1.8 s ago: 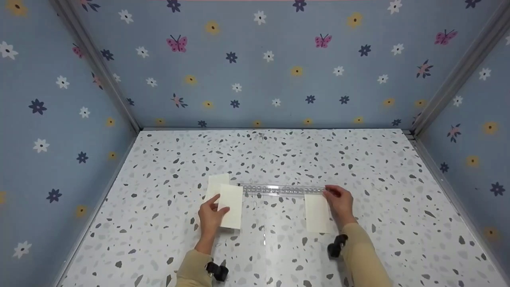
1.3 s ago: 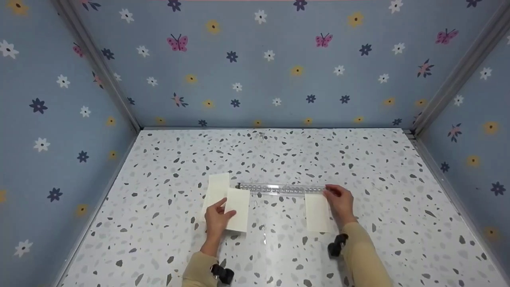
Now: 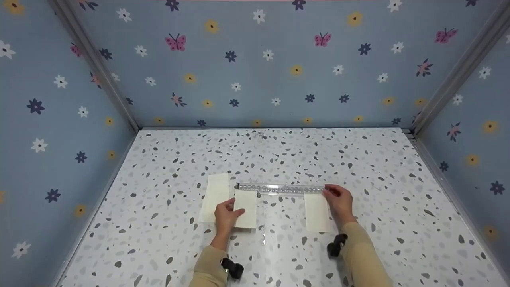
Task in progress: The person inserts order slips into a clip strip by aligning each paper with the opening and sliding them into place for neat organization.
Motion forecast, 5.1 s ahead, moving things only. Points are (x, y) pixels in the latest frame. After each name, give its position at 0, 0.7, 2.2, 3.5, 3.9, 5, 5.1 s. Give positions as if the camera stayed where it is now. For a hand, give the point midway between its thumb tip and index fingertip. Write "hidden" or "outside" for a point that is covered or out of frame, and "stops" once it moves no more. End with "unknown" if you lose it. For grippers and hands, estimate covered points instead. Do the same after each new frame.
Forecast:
cream paper order slip: (245, 209) (246, 210) (248, 207) (253, 208) (256, 208) (262, 208) (263, 208)
left hand: (233, 201) (233, 201) (236, 198) (242, 197) (245, 198) (251, 198) (251, 198)

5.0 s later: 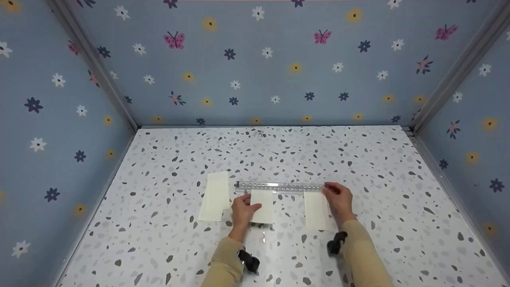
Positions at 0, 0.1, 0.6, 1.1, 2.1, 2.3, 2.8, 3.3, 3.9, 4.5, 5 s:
cream paper order slip: (262, 206) (263, 207) (265, 207) (266, 207) (271, 207) (272, 207) (275, 207) (278, 208) (282, 207) stops
left hand: (250, 196) (251, 196) (253, 196) (254, 196) (260, 197) (261, 197) (264, 196) (266, 197) (269, 197) (273, 197) (274, 197)

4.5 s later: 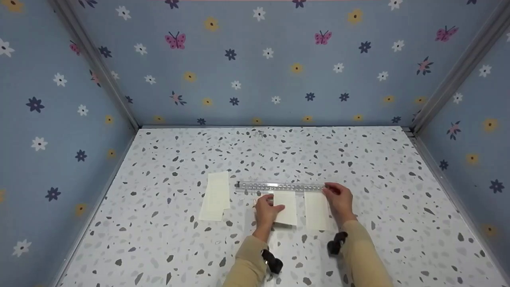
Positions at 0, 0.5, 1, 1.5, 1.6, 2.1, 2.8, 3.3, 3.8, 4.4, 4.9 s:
left hand: (273, 197) (275, 197) (277, 197) (278, 197) (279, 197) (280, 197) (280, 198) (280, 197) (272, 196) (245, 190) (222, 184)

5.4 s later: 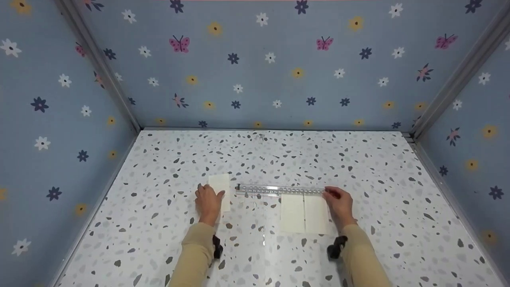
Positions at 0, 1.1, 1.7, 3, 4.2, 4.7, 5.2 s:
cream paper order slip: (218, 193) (218, 194) (218, 194) (222, 199) (233, 209) (238, 209) (241, 208)
left hand: (210, 186) (208, 187) (208, 184) (207, 189) (219, 201) (224, 202) (228, 200)

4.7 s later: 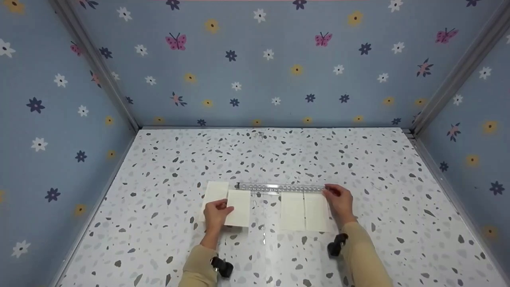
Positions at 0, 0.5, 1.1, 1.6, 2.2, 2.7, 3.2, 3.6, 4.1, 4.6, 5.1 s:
cream paper order slip: (238, 208) (241, 207) (243, 207) (246, 207) (249, 207) (252, 208) (254, 208) (257, 208) (259, 207) stops
left hand: (224, 201) (227, 199) (230, 196) (233, 195) (236, 196) (239, 195) (241, 196) (244, 196) (246, 196) (248, 196) (250, 196)

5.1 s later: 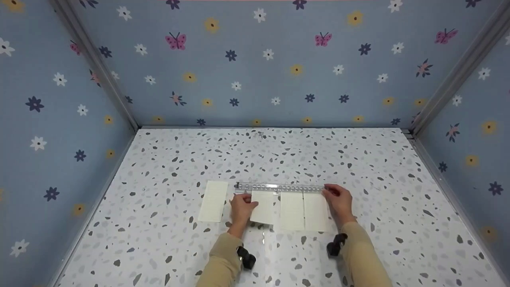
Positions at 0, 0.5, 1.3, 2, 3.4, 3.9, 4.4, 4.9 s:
left hand: (250, 196) (252, 196) (254, 195) (256, 196) (228, 191) (212, 192) (209, 195) (206, 194)

